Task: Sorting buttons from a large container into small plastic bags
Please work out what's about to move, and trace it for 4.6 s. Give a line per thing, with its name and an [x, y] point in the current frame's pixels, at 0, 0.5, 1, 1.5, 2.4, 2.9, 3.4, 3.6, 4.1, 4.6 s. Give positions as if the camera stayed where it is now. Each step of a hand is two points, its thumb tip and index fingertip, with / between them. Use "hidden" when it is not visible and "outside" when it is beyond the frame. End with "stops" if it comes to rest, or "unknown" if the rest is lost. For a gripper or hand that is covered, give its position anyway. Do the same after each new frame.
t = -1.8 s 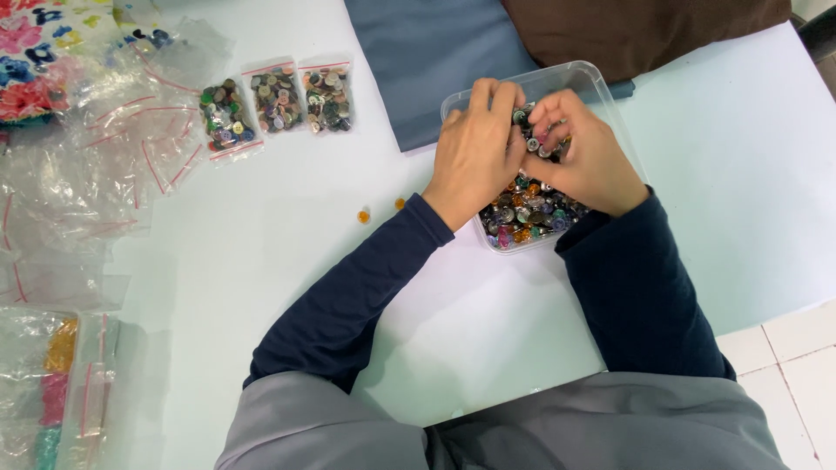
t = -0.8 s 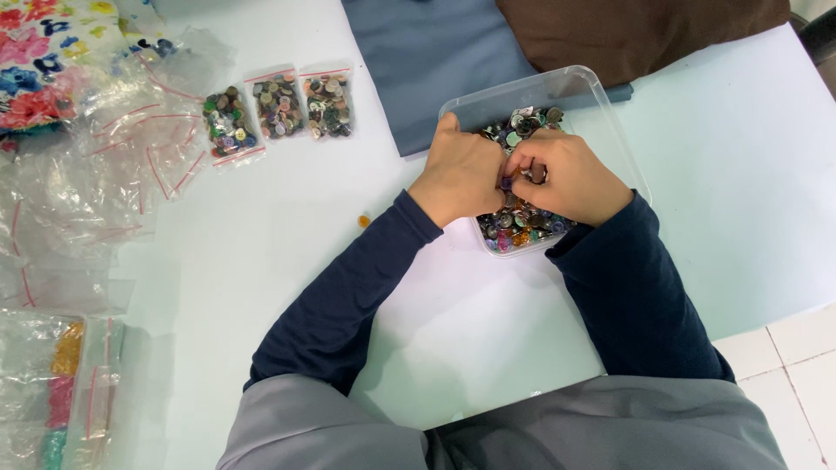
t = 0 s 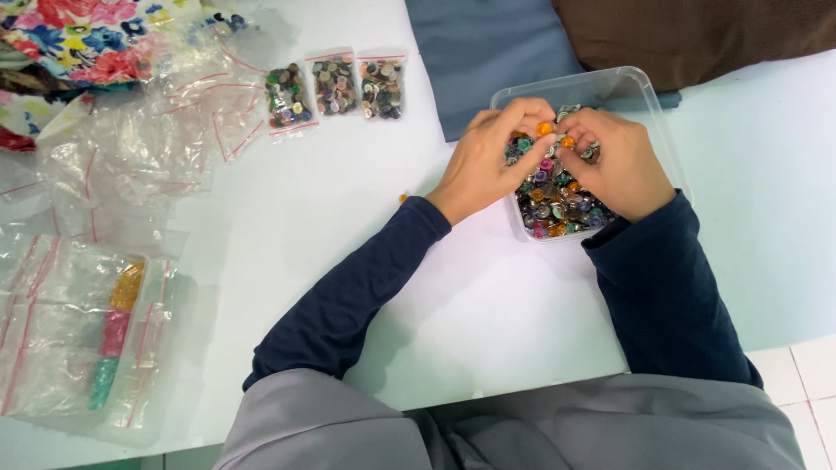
orange button: [545, 128] [352, 173] [332, 211] [333, 215] hidden hidden [342, 211] stops
orange button: [568, 141] [547, 141] [359, 214] [361, 210] [362, 213] [366, 204] stops
left hand: [550, 142]/[554, 114] [359, 179]/[344, 175] [335, 221]/[326, 212] [334, 224]/[328, 215] [355, 228]/[340, 206] [366, 218]/[357, 200] [494, 187]/[495, 171] [536, 203]/[543, 189] [540, 180]/[536, 185] [543, 177]/[538, 160]
right hand: [560, 151]/[562, 133] [527, 134]/[550, 134] [355, 214]/[359, 211] [360, 214]/[367, 202] [393, 209]/[403, 199] [386, 208]/[399, 186] [544, 189]/[527, 155] [536, 238]/[543, 192] [541, 215]/[543, 186] [563, 171]/[560, 152]

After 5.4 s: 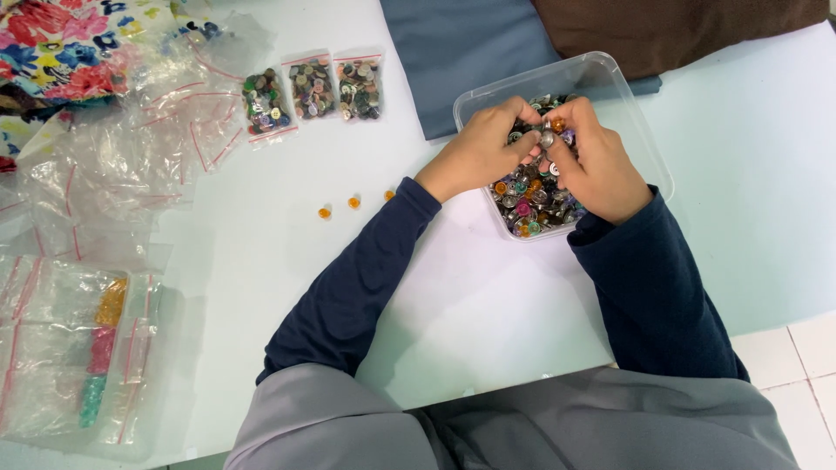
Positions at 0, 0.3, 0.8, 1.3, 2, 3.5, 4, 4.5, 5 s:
orange button: [558, 125] [559, 126] [555, 126] hidden hidden [544, 133] [495, 105] hidden hidden
orange button: hidden hidden hidden hidden hidden hidden [547, 142] [483, 178] [424, 212]
left hand: [532, 133]/[538, 122] [531, 133]/[543, 111] [544, 132]/[545, 126] [526, 113]/[514, 114] [532, 143]/[516, 134] [551, 139]/[553, 125] [493, 114]/[499, 94] [365, 219]/[361, 210] [375, 238]/[377, 228]
right hand: [550, 136]/[549, 124] [549, 136]/[541, 126] [549, 138]/[545, 129] [544, 151]/[546, 126] [540, 181]/[542, 178] [538, 175]/[551, 170] [554, 154]/[542, 133] [450, 256]/[438, 261] [431, 221]/[422, 209]

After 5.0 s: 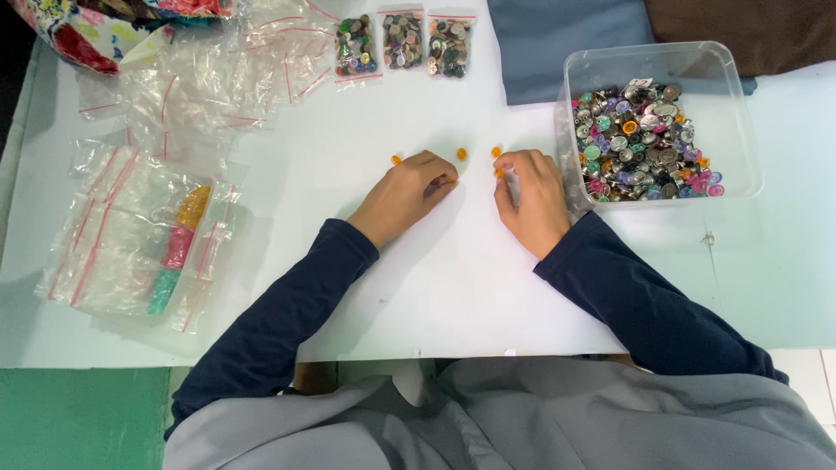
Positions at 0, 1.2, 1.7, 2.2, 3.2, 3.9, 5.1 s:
orange button: hidden [459, 163] [460, 163] [466, 162] [479, 158] stops
left hand: [449, 187]/[453, 178] [454, 172]/[466, 147] [454, 172]/[467, 146] [477, 142]/[496, 103] [591, 152]/[598, 151] [629, 98]/[629, 101] [633, 103]/[646, 58]
right hand: [505, 181]/[500, 166] [504, 172]/[490, 146] [509, 167]/[489, 147] [505, 176]/[489, 156] [590, 196]/[606, 122] [644, 103]/[651, 87] [668, 95]/[647, 79]

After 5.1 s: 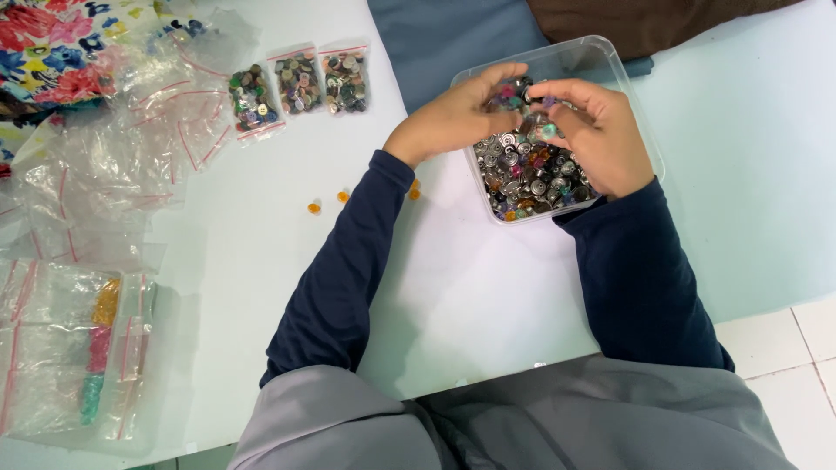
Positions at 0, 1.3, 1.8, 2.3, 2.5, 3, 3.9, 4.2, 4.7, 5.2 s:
orange button: hidden hidden [540, 119] hidden hidden hidden [315, 178] [298, 234] [312, 225] [316, 224]
orange button: hidden hidden [555, 115] [545, 129] [541, 126] hidden hidden hidden [345, 217] [347, 216]
left hand: [521, 117]/[527, 68] [525, 140]/[532, 122] [525, 121]/[547, 105] [538, 117]/[523, 99] [540, 126]/[530, 95] [545, 121]/[519, 136] [317, 194]/[295, 179] [293, 246]/[284, 238] [307, 239]/[296, 224] [310, 238]/[312, 218]
right hand: [550, 105]/[528, 93] [547, 152]/[530, 128] [570, 114]/[534, 99] [546, 130]/[523, 99] [537, 136]/[516, 104] [534, 137]/[523, 93] [407, 200]/[403, 192] [334, 246]/[326, 242] [336, 229]/[326, 209] [340, 225]/[332, 218]

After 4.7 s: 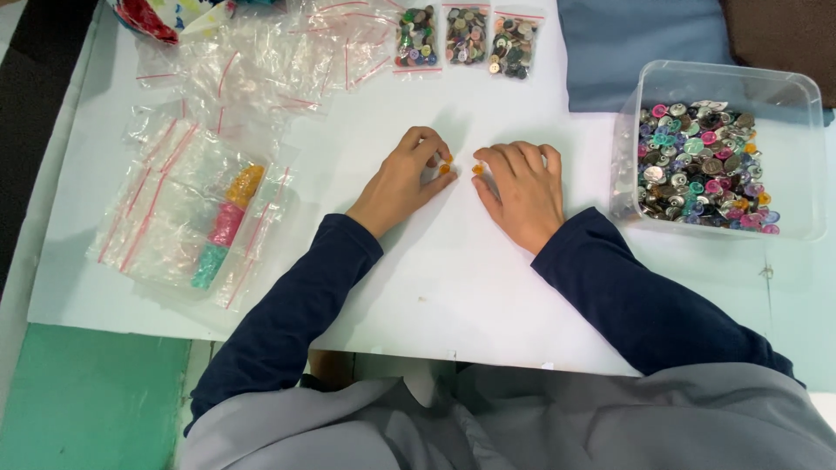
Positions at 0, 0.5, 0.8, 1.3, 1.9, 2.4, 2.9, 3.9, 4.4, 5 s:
left hand: [448, 177]/[445, 159] [449, 177]/[458, 159] [452, 180]/[460, 157] [482, 171]/[491, 133] [670, 158]/[689, 155] [682, 220]/[685, 168] [646, 201]/[674, 176] [665, 190]/[695, 162] [714, 131]/[734, 98] [701, 144]/[736, 130]
right hand: [477, 175]/[478, 153] [482, 173]/[474, 165] [490, 174]/[477, 161] [536, 173]/[532, 149] [652, 211]/[660, 200] [694, 217]/[673, 175] [776, 139]/[738, 116] [690, 199]/[702, 128] [737, 141]/[738, 153] [674, 202]/[683, 176]

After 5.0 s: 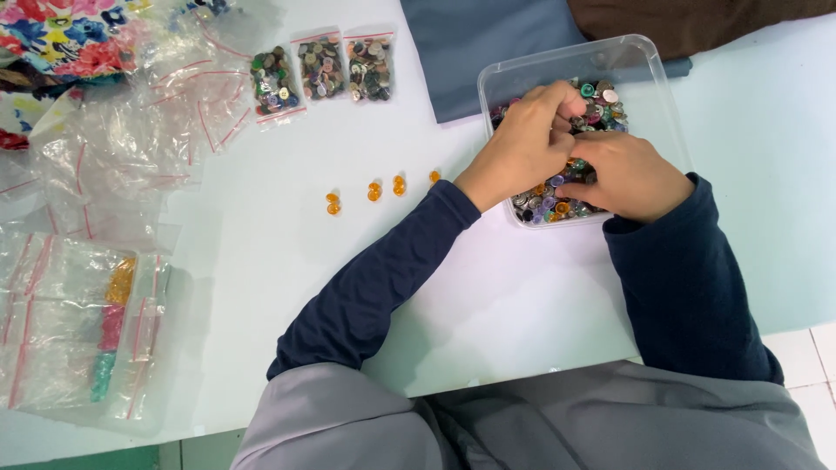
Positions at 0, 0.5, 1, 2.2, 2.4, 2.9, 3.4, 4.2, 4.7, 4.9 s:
orange button: hidden hidden [585, 121] [297, 158] [274, 215] [288, 226] hidden hidden hidden hidden
orange button: hidden [586, 125] [596, 113] [335, 191] [268, 228] [289, 221] [286, 223] [274, 238] stops
small empty clear zip bag: hidden hidden hidden hidden hidden hidden hidden [243, 190] [275, 199] [206, 206]
left hand: [553, 138]/[579, 118] [561, 126]/[577, 97] [582, 128]/[584, 121] [298, 166]/[295, 159] [278, 219]/[270, 212] [291, 237]/[288, 223] [293, 241]/[269, 212] [278, 222]/[268, 203] [271, 214]/[268, 205] [217, 213]/[215, 198]
right hand: [560, 191]/[563, 163] [584, 139]/[567, 122] [598, 119]/[571, 114] [343, 188]/[337, 179] [287, 224]/[273, 217] [304, 217]/[297, 211] [310, 219]/[285, 208] [309, 225]/[290, 217] [316, 222]/[297, 217] [302, 223]/[287, 207]

